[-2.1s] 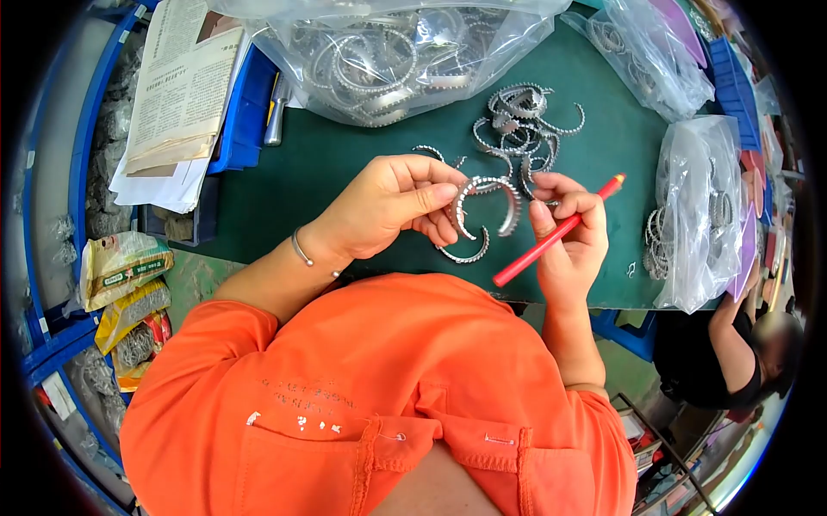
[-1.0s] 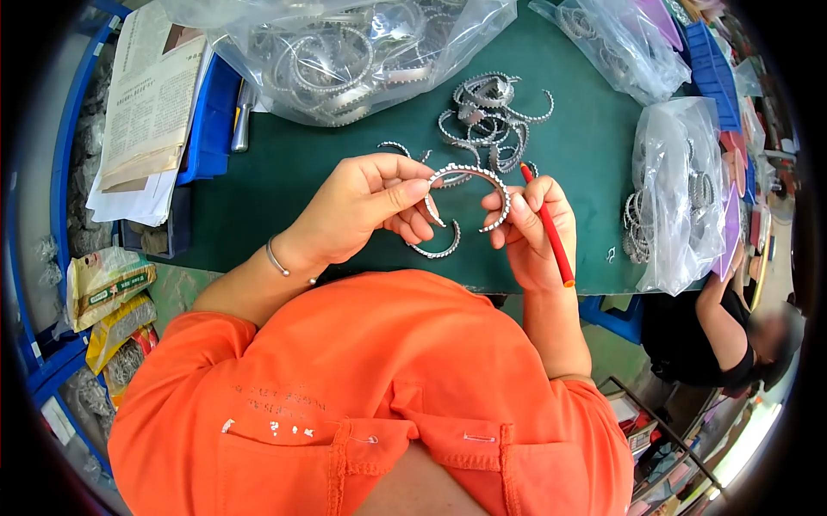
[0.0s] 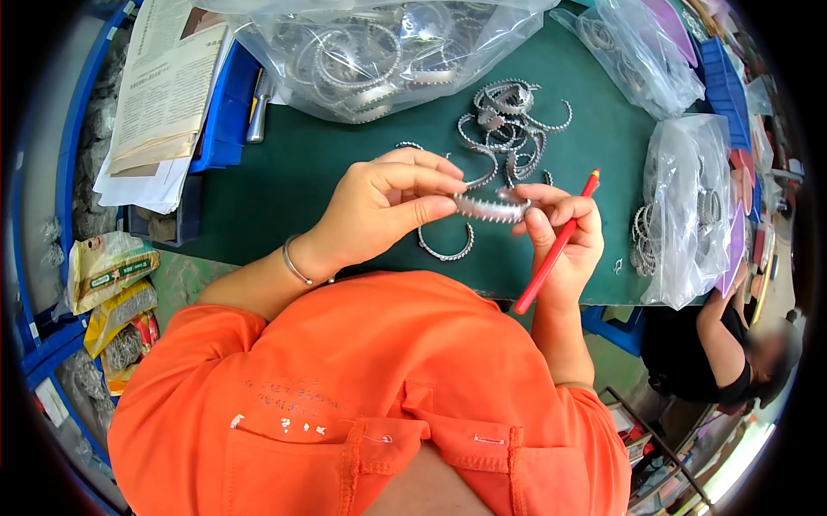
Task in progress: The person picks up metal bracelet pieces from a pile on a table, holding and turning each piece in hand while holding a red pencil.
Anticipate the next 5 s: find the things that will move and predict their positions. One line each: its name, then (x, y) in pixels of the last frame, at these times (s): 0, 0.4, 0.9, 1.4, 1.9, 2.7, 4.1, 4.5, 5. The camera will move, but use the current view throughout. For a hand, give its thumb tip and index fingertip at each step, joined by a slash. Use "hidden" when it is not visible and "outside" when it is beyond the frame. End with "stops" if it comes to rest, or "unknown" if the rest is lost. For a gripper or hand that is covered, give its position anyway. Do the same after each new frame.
red pencil: (558, 241) (561, 261) (541, 241) (543, 230) (485, 204) (530, 228) (538, 242) (535, 234) (548, 242)
silver toothed cuff bracelet: (492, 208) (480, 212) (499, 206) (462, 1) hidden hidden hidden hidden hidden
silver toothed cuff bracelet: (474, 166) (474, 166) (474, 166) (474, 166) (472, 189) (471, 218) (470, 212) (478, 214) (477, 222)
left hand: (443, 200)/(459, 183) (440, 205)/(449, 178) (453, 219)/(453, 190) (432, 40)/outside (439, 159)/(442, 134) (446, 221)/(461, 195) (442, 215)/(457, 185) (442, 230)/(459, 184) (449, 230)/(463, 202)
right hand: (529, 209)/(552, 213) (511, 247)/(563, 239) (514, 222)/(536, 181) (514, 207)/(533, 177) (487, 205)/(478, 201) (503, 214)/(519, 204) (501, 239)/(536, 224) (506, 216)/(531, 212) (533, 203)/(550, 209)

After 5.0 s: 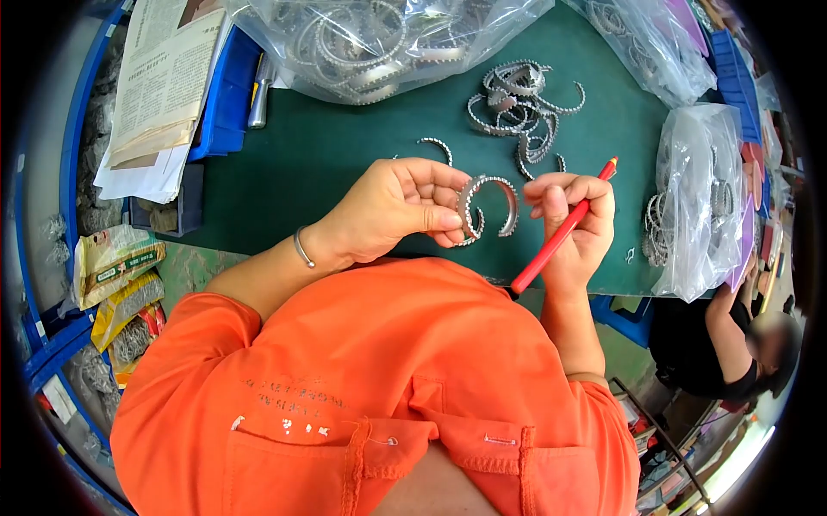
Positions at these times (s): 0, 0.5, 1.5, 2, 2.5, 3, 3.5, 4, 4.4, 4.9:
red pencil: (563, 228) (573, 216) (565, 228) (561, 224) (559, 238) (558, 226) (556, 232) (558, 224) (505, 236) (559, 226)
silver toothed cuff bracelet: (488, 206) (518, 180) (495, 193) (494, 178) (489, 176) (492, 172) (505, 207) hidden hidden hidden
silver toothed cuff bracelet: (459, 223) (459, 223) (459, 223) (459, 223) (459, 223) (459, 223) (459, 223) (459, 223) (463, 213) (483, 226)
left hand: (459, 214)/(474, 186) (457, 179)/(469, 166) (445, 165)/(468, 182) (449, 175)/(467, 165) (443, 186)/(457, 143) (444, 192)/(447, 159) (481, 180)/(496, 181) unknown
right hand: (548, 187)/(565, 193) (556, 188)/(567, 192) (539, 195)/(555, 199) (537, 191)/(554, 197) (513, 218)/(556, 219) (524, 207)/(562, 205) (514, 205)/(546, 204) (531, 195)/(546, 198) (484, 237)/(495, 224) (527, 206)/(549, 204)

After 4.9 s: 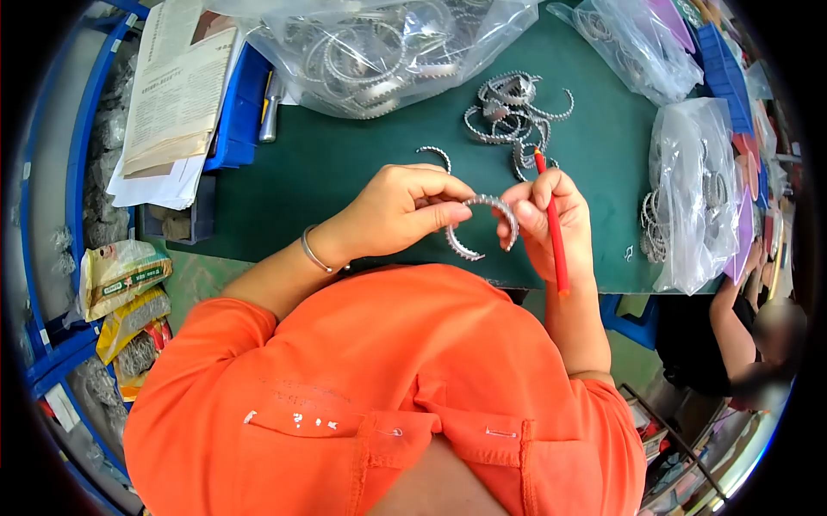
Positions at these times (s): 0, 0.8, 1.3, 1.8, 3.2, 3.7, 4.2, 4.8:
red pencil: (552, 221) (558, 215) (534, 219) (563, 210) (562, 227) (566, 243) (564, 236) (553, 221)
silver toothed cuff bracelet: (482, 226) (491, 193) (476, 188) (495, 186) (492, 187) (484, 198) (480, 191) (493, 184)
left hand: (460, 211)/(470, 200) (458, 205)/(472, 185) (458, 199)/(465, 184) (454, 183)/(469, 171) (451, 198)/(460, 170) (453, 202)/(451, 178) (447, 192)/(440, 168) (450, 190)/(455, 167)
right hand: (521, 203)/(542, 202) (530, 184)/(550, 192) (500, 195)/(528, 200) (542, 180)/(551, 185) (518, 213)/(554, 203) (500, 232)/(563, 223) (508, 220)/(555, 218) (520, 205)/(537, 186)

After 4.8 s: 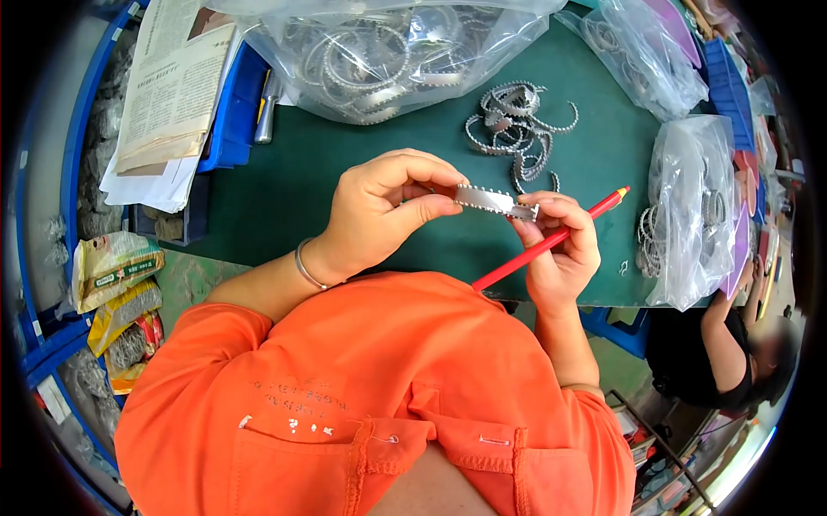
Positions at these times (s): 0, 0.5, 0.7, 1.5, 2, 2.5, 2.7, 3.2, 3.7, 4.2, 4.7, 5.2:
red pencil: (552, 240) (555, 243) (653, 266) (533, 229) (565, 232) (551, 229) (555, 229) (524, 247) (560, 231) (560, 231) (564, 234) (554, 236)
silver toothed cuff bracelet: (495, 203) (489, 203) (650, 186) (708, 211) stops
silver toothed cuff bracelet: (429, 175) (429, 175) (429, 175) (481, 218) (474, 221) (485, 214) (487, 216) (468, 203) (485, 214) (482, 212) (491, 200) (488, 194)
left hand: (449, 206)/(456, 183) (449, 206)/(459, 181) (445, 214)/(455, 180) (452, 220)/(459, 201) (444, 210)/(460, 200) (449, 226)/(471, 183) (449, 230)/(472, 188) (451, 216)/(470, 174) (449, 228)/(467, 186) (447, 207)/(467, 183) (447, 208)/(467, 194) (443, 205)/(458, 181)
right hand: (519, 221)/(538, 205) (515, 223)/(541, 216) (639, 227)/(665, 244) (501, 215)/(524, 215) (544, 193)/(545, 200) (527, 198)/(546, 202) (531, 195)/(548, 201) (480, 232)/(512, 238) (531, 201)/(550, 207) (526, 195)/(539, 204) (537, 198)/(550, 205) (525, 215)/(549, 216)

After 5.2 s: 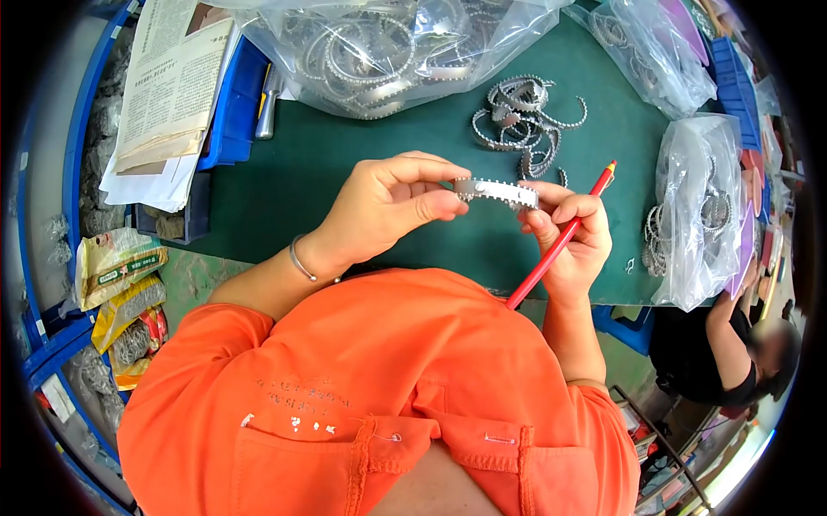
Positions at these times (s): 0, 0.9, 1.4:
red pencil: (562, 236) (561, 234) (593, 238)
silver toothed cuff bracelet: (496, 193) (506, 202) outside
left hand: (449, 203)/(465, 179) (461, 216)/(466, 178) outside
right hand: (533, 214)/(558, 215) (532, 218)/(567, 194) (580, 200)/(586, 196)

